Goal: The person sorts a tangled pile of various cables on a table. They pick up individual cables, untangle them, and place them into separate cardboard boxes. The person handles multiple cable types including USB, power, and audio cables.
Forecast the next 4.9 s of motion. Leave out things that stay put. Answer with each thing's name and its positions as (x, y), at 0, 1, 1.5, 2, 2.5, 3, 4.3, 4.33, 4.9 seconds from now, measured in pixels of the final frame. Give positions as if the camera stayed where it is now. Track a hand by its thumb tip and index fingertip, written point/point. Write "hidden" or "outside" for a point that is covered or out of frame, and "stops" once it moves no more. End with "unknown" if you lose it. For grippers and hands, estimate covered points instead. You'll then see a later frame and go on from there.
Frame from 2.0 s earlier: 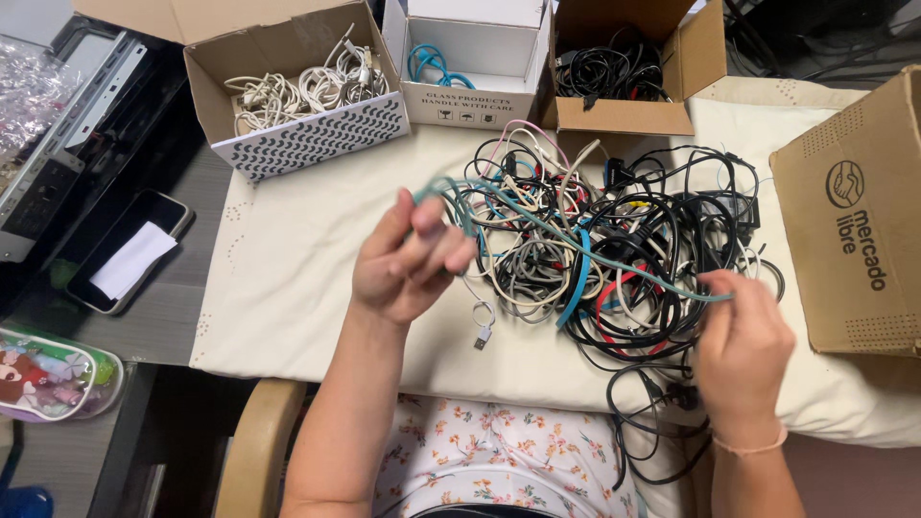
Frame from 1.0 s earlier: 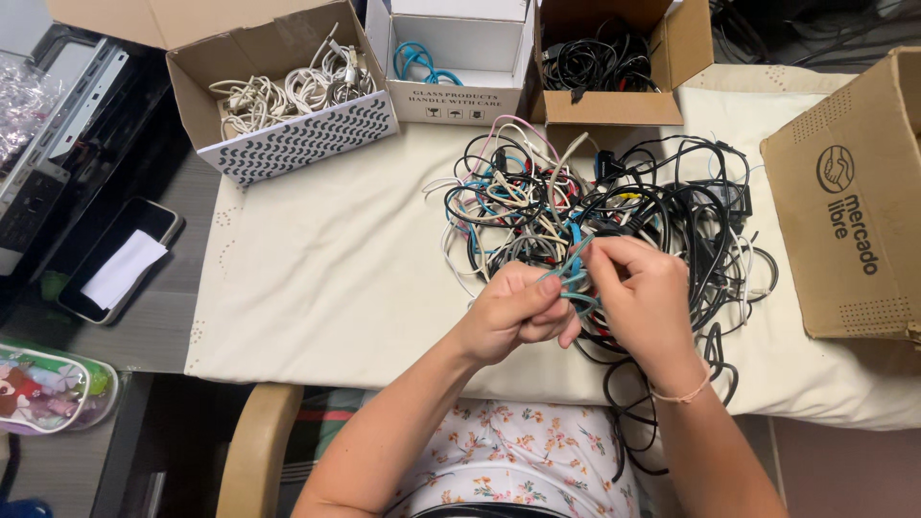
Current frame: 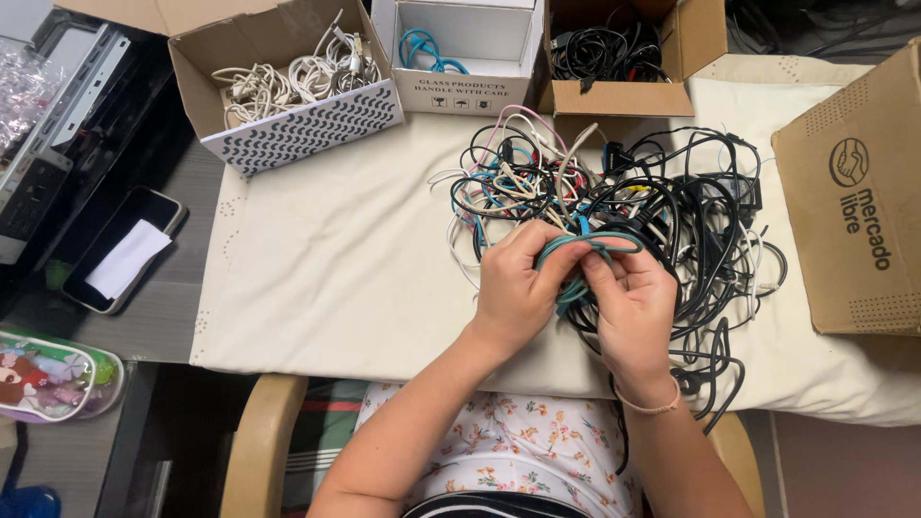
teal round cable: (581, 256) (565, 261) (534, 250) (555, 261) (559, 261) (559, 261) (542, 241) (541, 238) (485, 176)
left hand: (582, 240)/(570, 252) (575, 247)/(560, 262) (519, 214)/(513, 231) (525, 216)/(538, 244) (539, 228)/(546, 251) (526, 236)/(538, 260) (535, 220)/(518, 233) (533, 217)/(516, 230) (441, 128)/(459, 155)
right hand: (591, 252)/(591, 237) (571, 287)/(578, 245) (639, 256)/(624, 258) (569, 289)/(569, 221) (575, 258)/(606, 217) (579, 251)/(592, 216) (545, 267)/(564, 284) (544, 267)/(564, 283) (515, 198)/(502, 171)

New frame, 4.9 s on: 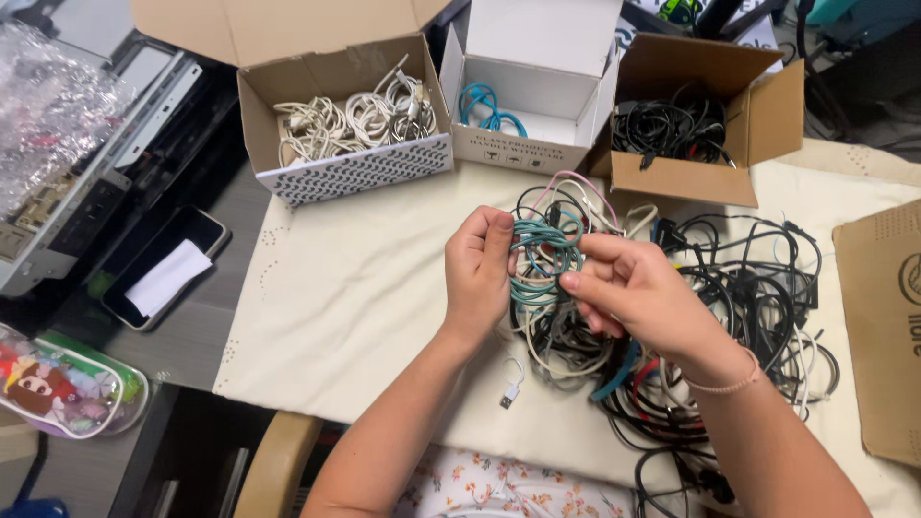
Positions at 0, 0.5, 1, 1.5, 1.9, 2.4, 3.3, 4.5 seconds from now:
teal round cable: (541, 259) (545, 71) (564, 141) (562, 135) (561, 125) stops
white USB cable: (514, 371) (514, 371) (514, 371) (514, 371) (514, 371) (504, 360) (515, 414) (551, 400)
left hand: (505, 211)/(518, 237) (530, 66)/(520, 68) (543, 115)/(541, 115) (555, 129)/(540, 102) (519, 216)/(514, 204) (501, 354)/(487, 368) (516, 430)/(512, 446) (321, 299)/(340, 314)
right hand: (569, 286)/(558, 253) (563, 75)/(560, 94) (596, 79)/(599, 90) (600, 112)/(599, 116) (633, 297)/(622, 270) (501, 410)/(506, 392) (528, 390)/(543, 410) (791, 410)/(806, 457)

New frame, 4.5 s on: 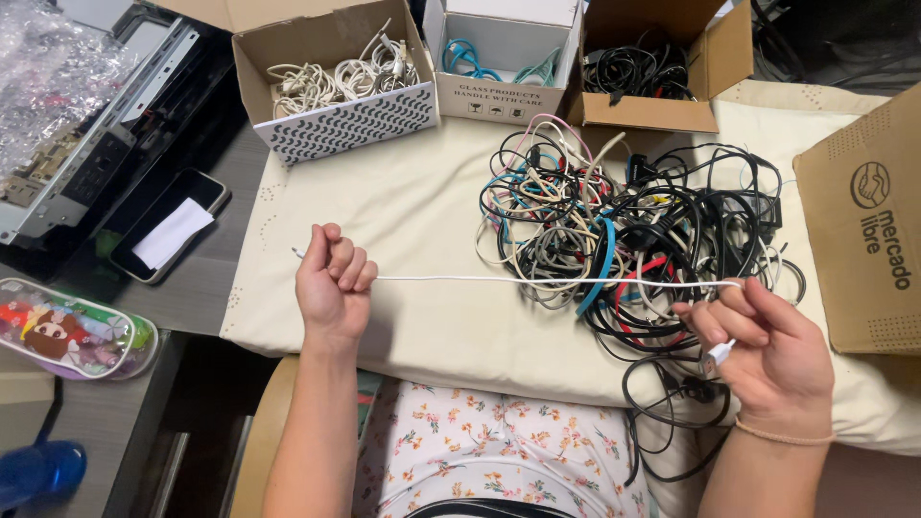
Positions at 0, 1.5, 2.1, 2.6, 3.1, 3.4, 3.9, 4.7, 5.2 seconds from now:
white USB cable: (532, 281) (611, 204) (586, 178) (583, 197) (622, 211) (599, 179) (617, 220) (614, 205) (621, 190)
left hand: (319, 226)/(338, 238) (531, 210)/(518, 265) (586, 157)/(618, 158) (581, 132)/(599, 134) (626, 186)/(627, 229) (591, 137)/(627, 126) (620, 213)/(594, 238) (599, 163)/(589, 208) (593, 165)/(591, 207)
right hand: (748, 280)/(764, 320) (742, 185)/(752, 182) (581, 187)/(590, 137) (581, 214)/(578, 220) (650, 179)/(647, 176) (600, 207)/(601, 220) (625, 238)/(635, 223) (603, 214)/(593, 220) (624, 228)/(612, 204)

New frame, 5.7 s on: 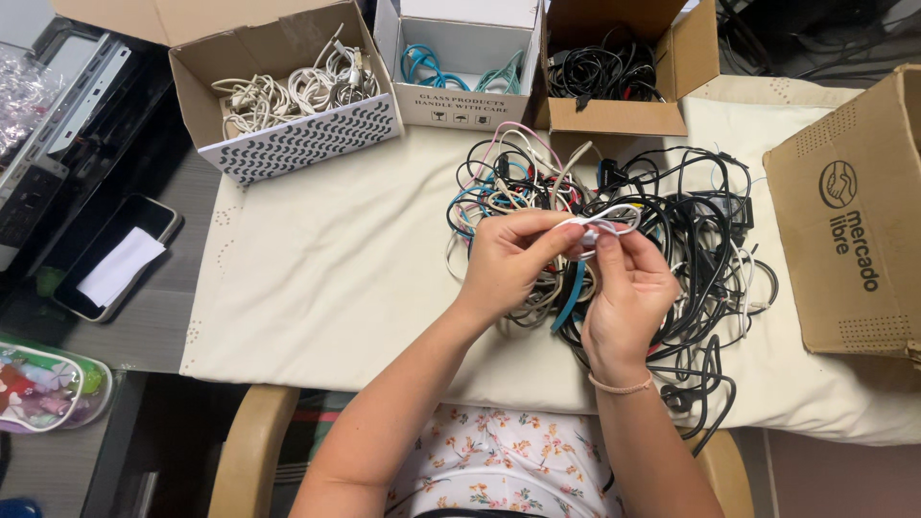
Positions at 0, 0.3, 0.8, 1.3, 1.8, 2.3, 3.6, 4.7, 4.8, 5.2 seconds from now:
white USB cable: (599, 226) (585, 227) (563, 215) (577, 231) (578, 246) (593, 239) (547, 204) (300, 94) stops
left hand: (583, 231)/(591, 225) (565, 221)/(575, 220) (547, 205)/(552, 203) (550, 221)/(560, 220) (561, 227)/(564, 217) (575, 229)/(579, 220) (529, 207)/(528, 196) (284, 107)/(279, 98) (286, 99)/(283, 98) (336, 98)/(337, 99)
right hand: (604, 234)/(609, 223) (606, 235)/(593, 227) (607, 249)/(599, 224) (638, 240)/(631, 226) (601, 266)/(580, 230) (600, 254)/(632, 228) (582, 213)/(585, 204) (332, 102)/(316, 102) (325, 101)/(313, 111) (361, 121)/(339, 92)

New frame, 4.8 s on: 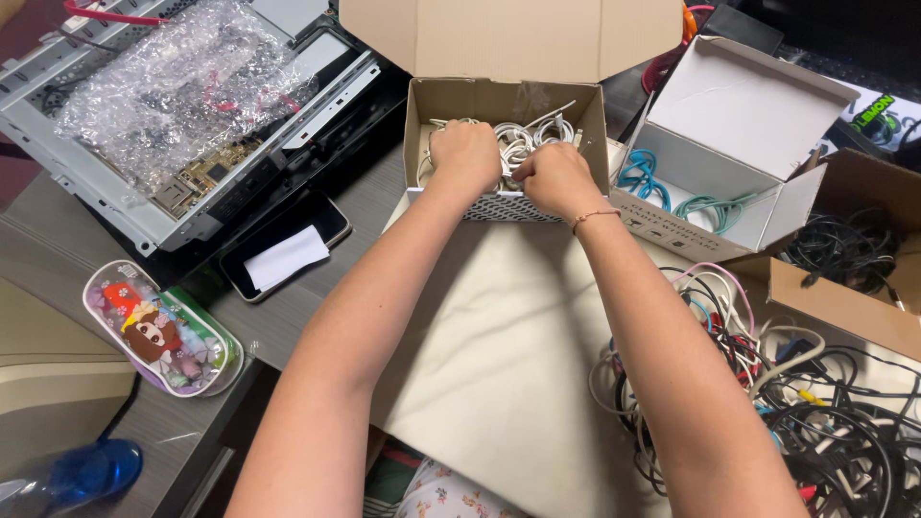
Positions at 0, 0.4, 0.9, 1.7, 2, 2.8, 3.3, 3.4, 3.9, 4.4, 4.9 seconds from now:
flat blue cable: outside outside outside outside outside outside (798, 482) (755, 478) outside outside (821, 481)
left hand: (487, 158)/(482, 153) (585, 219)/(582, 216) (741, 485)/(734, 474) (792, 487)/(807, 452) (796, 480)/(815, 432) outside (638, 411)/(678, 345) (664, 388)/(667, 307) (738, 406)/(767, 396) outside (636, 393)/(664, 389)
right hand: (529, 178)/(510, 180) (613, 261)/(597, 219) outside/(823, 509) (853, 514)/outside outside outside outside outside outside outside outside/(875, 514)

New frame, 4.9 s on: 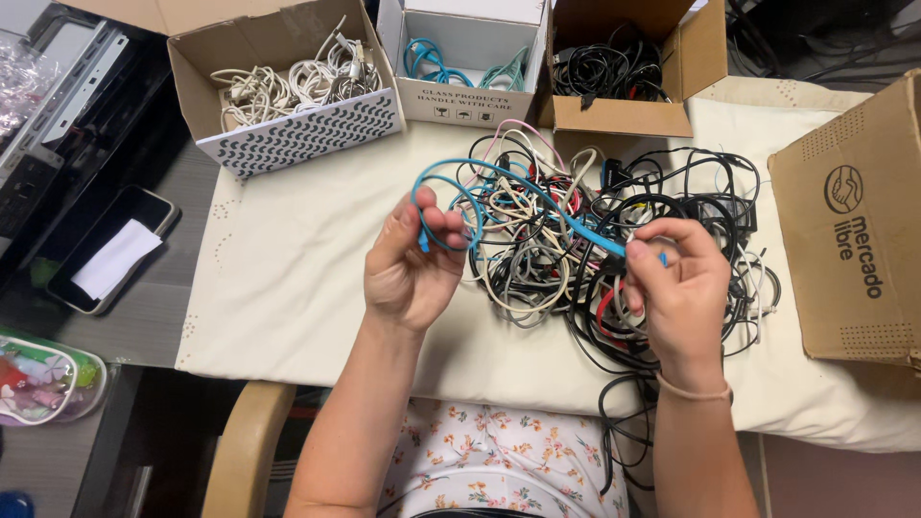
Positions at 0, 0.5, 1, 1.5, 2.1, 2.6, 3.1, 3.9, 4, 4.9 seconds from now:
flat blue cable: (497, 187) (476, 223) (559, 287) (536, 266) (547, 266) (549, 272) (550, 272) (565, 285) (565, 282) (526, 227)
left hand: (416, 214)/(432, 199) (459, 193)/(464, 174) (542, 297)/(553, 320) (515, 250)/(525, 287) (535, 253)/(546, 289) (530, 243)/(529, 279) (529, 242)/(535, 280) (555, 273)/(531, 299) (552, 270)/(523, 296) (508, 219)/(518, 195)
right hand: (630, 244)/(633, 239) (563, 337)/(570, 349) (633, 271)/(625, 262) (569, 267)/(565, 261) (562, 271)/(558, 256) (528, 294)/(551, 274) (555, 281)/(580, 262) (596, 284)/(603, 271) (598, 279)/(602, 266) (563, 244)/(575, 207)

